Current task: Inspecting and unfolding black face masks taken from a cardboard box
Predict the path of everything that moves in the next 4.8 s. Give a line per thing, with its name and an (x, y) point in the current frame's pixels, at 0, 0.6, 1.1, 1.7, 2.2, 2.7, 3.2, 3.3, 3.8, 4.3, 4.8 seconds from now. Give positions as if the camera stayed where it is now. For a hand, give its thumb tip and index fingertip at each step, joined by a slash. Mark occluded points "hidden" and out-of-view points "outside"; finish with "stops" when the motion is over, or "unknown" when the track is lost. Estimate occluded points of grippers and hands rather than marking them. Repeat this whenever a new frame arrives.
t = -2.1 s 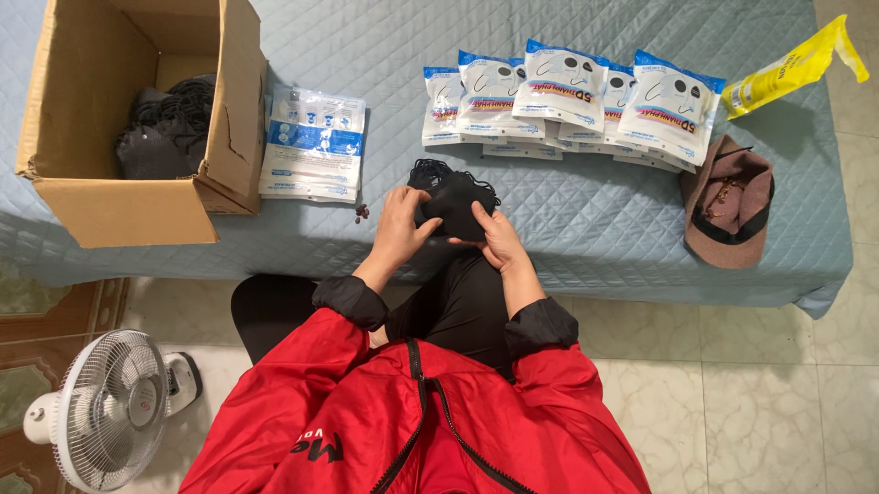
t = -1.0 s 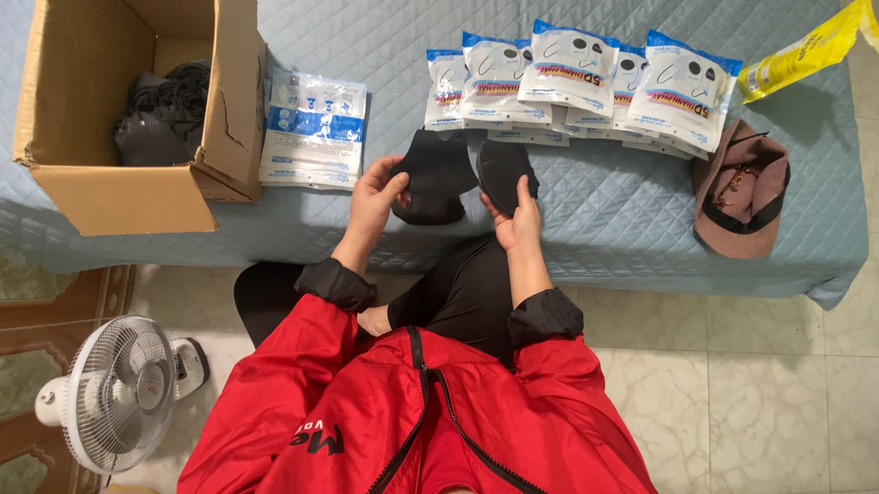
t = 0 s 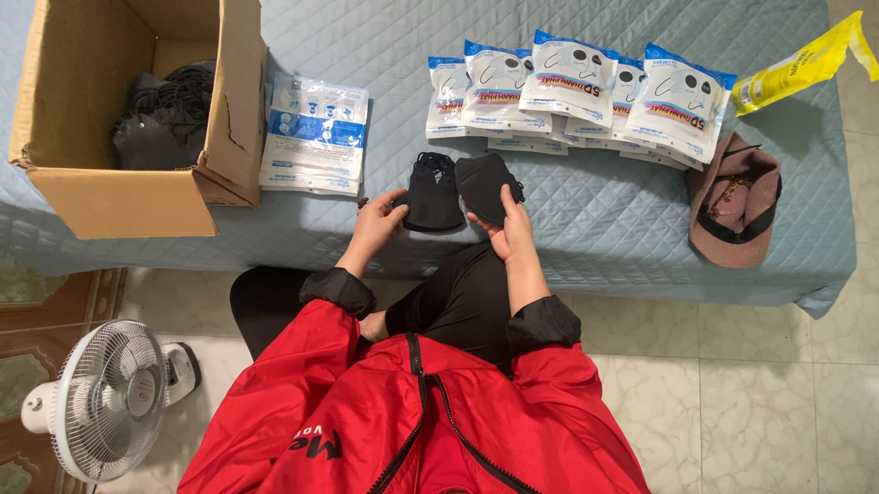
bunch of black face masks: (486, 188) (483, 186) (479, 187) (469, 191) (466, 192) (462, 195) (468, 193) (474, 191) (503, 178) (491, 182) (486, 182)
black face mask: hidden hidden hidden hidden hidden hidden (454, 197) (452, 197) (430, 186) (432, 196) (430, 197)
left hand: (405, 209)/(406, 191) (405, 209)/(406, 191) (405, 208)/(406, 191) (400, 201)/(399, 185) (441, 209)/(436, 178) (441, 211)/(433, 188) (430, 205)/(433, 194) (426, 201)/(430, 192) (402, 196)/(403, 183) (400, 206)/(401, 191) (401, 207)/(401, 193)
right hand: (502, 182)/(491, 187) (499, 183)/(490, 188) (496, 183)/(486, 189) (485, 187)/(475, 191) (477, 190)/(467, 194) (472, 195)/(464, 197) (483, 188)/(473, 191) (490, 184)/(479, 186) (524, 176)/(502, 178) (511, 176)/(494, 178) (506, 177)/(492, 180)

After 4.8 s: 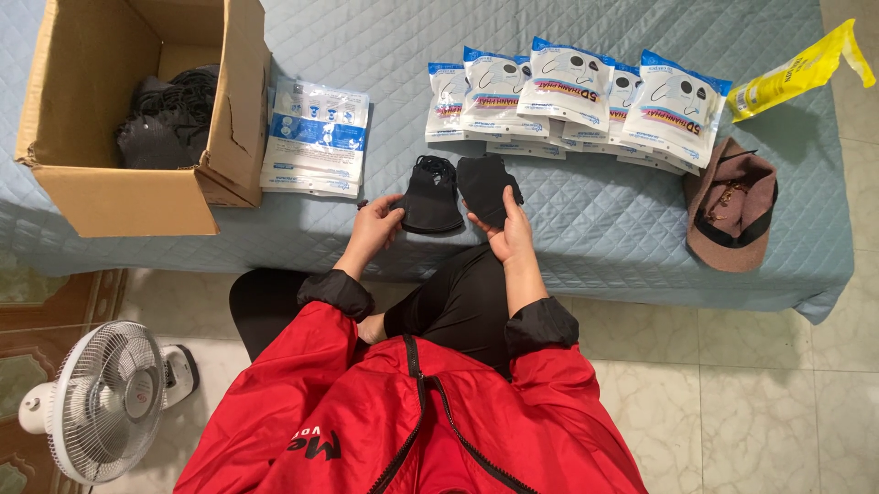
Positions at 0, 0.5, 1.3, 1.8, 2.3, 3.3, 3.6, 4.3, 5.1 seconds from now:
bunch of black face masks: (485, 188) (483, 190) (481, 190) (471, 193) (463, 203) (469, 201) (500, 183) (471, 192) (460, 201)
black face mask: hidden hidden hidden hidden hidden (445, 193) (433, 181) (425, 203) (417, 206)
left hand: (401, 212)/(401, 198) (402, 210)/(403, 198) (402, 212)/(402, 199) (400, 208)/(396, 194) (435, 205)/(430, 176) (414, 193)/(415, 186) (400, 189)/(400, 180) (397, 208)/(397, 199) (397, 208)/(398, 201)
right hand: (505, 183)/(491, 186) (503, 184)/(492, 188) (502, 186)/(490, 191) (495, 186)/(480, 191) (479, 194)/(465, 201) (480, 193)/(472, 195) (515, 184)/(506, 187) (488, 191)/(481, 194) (474, 197)/(469, 199)

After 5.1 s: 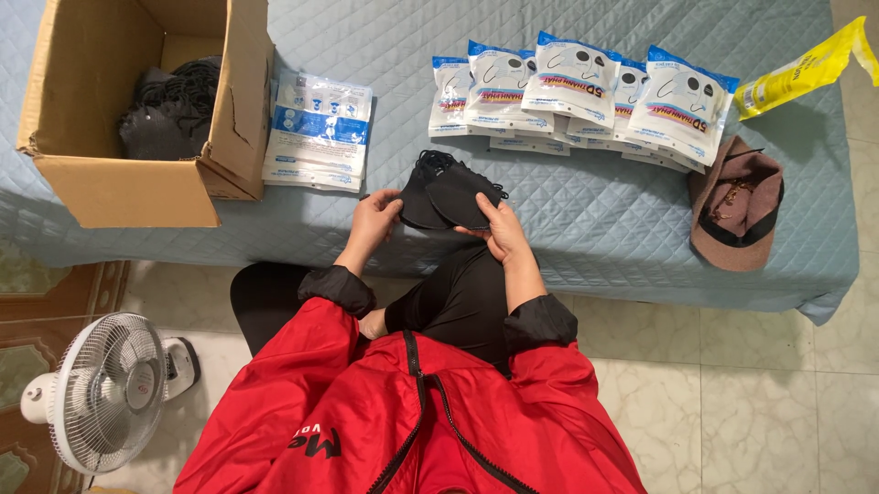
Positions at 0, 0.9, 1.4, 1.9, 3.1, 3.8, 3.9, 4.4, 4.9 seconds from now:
bunch of black face masks: (463, 196) (460, 198) (460, 196) (461, 197) (505, 179) (490, 182) stops
black face mask: hidden hidden hidden hidden (437, 176) (432, 196) stops
left hand: (399, 202)/(400, 195) (423, 232)/(405, 173) (421, 228)/(405, 173) (431, 208)/(416, 171) (406, 189)/(408, 170) (399, 204)/(405, 192) stops
right hand: (476, 192)/(472, 194) (472, 192)/(467, 195) (474, 191)/(469, 193) (481, 189)/(467, 195) (527, 177)/(508, 178) (509, 178)/(495, 181) stops

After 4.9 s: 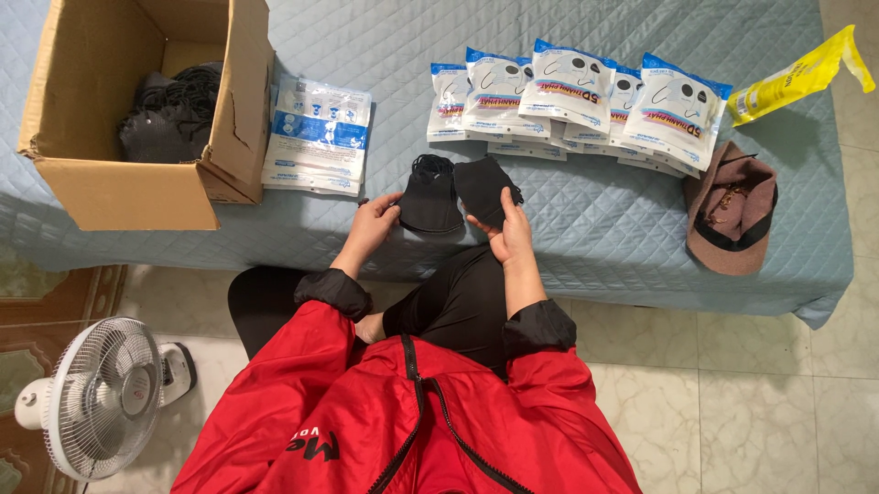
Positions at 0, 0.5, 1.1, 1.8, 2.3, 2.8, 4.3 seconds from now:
bunch of black face masks: (482, 189) (482, 190) (471, 194) (459, 203) (464, 207) (488, 192) (487, 191)
black face mask: hidden hidden hidden hidden (453, 201) (440, 190) (429, 202)
left hand: (397, 209)/(402, 196) (396, 209)/(401, 196) (394, 206)/(393, 194) (427, 208)/(424, 185) (429, 207)/(431, 199) (403, 190)/(408, 180) (395, 208)/(399, 195)
right hand: (504, 186)/(492, 189) (503, 186)/(492, 190) (500, 185)/(479, 190) (478, 194)/(464, 204) (481, 192)/(466, 202) (510, 183)/(493, 186) (516, 182)/(498, 188)

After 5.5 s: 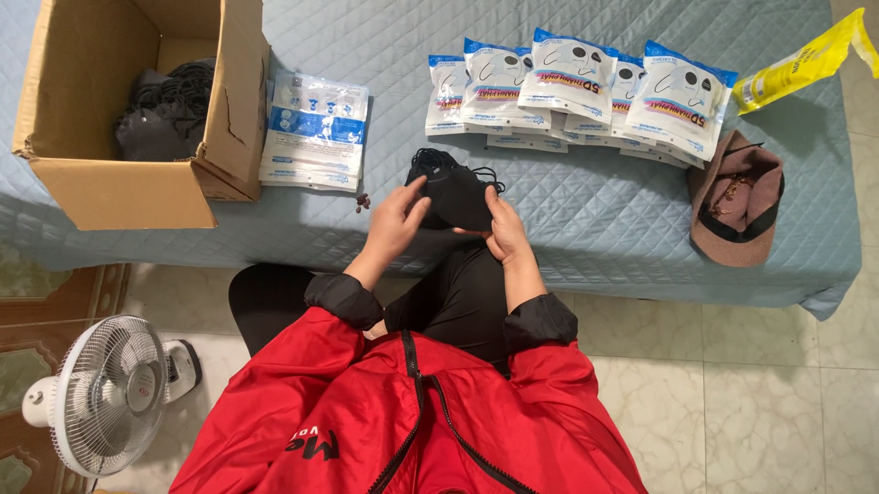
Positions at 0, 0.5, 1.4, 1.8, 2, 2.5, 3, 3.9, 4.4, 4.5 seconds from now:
bunch of black face masks: (461, 198) (461, 198) (459, 198) (461, 200) (464, 201) (490, 182) (497, 179) (487, 184) stops
black face mask: hidden hidden hidden (451, 204) (450, 203) (443, 193) (429, 193) stops
left hand: (426, 201)/(425, 177) (430, 203)/(428, 185) (433, 209)/(424, 181) (440, 214)/(429, 194) (435, 215)/(427, 194) (412, 192)/(415, 181) (395, 203)/(397, 189) stops
right hand: (489, 185)/(469, 191) (485, 186)/(468, 195) (485, 184)/(468, 193) (482, 186)/(466, 193) (481, 187)/(467, 192) (513, 176)/(499, 180) (523, 174)/(506, 179) (522, 174)/(499, 180) (518, 177)/(495, 182) (515, 178)/(493, 183)

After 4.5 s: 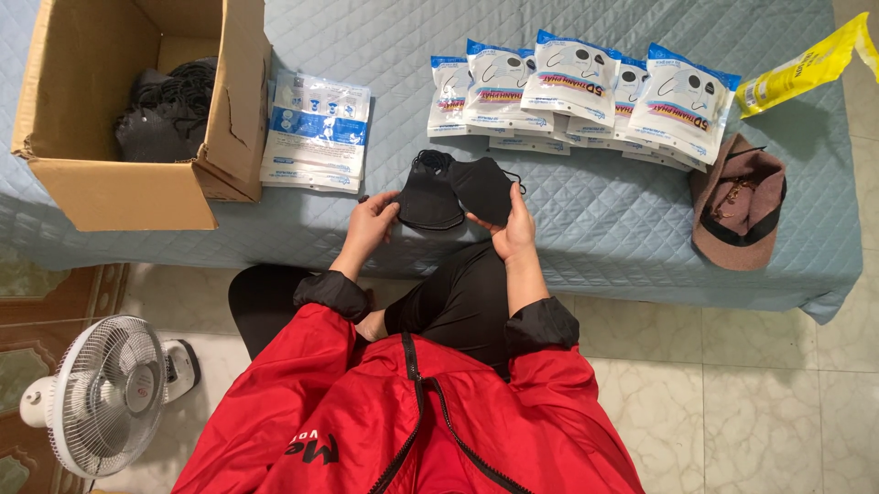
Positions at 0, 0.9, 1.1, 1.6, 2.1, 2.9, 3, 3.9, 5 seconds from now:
bunch of black face masks: (482, 189) (466, 198) (461, 200) (459, 201) (460, 199) (462, 201) (463, 201) (479, 192) (490, 184)
black face mask: hidden hidden hidden hidden hidden (453, 204) (453, 204) (446, 195) (430, 196)
left hand: (397, 205)/(398, 194) (413, 201)/(408, 177) (428, 206)/(424, 177) (429, 206)/(427, 185) (431, 210)/(429, 183) (438, 220)/(429, 197) (438, 217)/(428, 197) (412, 200)/(414, 195) (398, 202)/(400, 193)
right hand: (516, 182)/(493, 187) (492, 186)/(475, 190) (487, 190)/(471, 193) (484, 189)/(470, 189) (484, 190)/(470, 191) (482, 190)/(471, 194) (482, 190)/(470, 194) (497, 184)/(487, 187) (517, 180)/(505, 183)

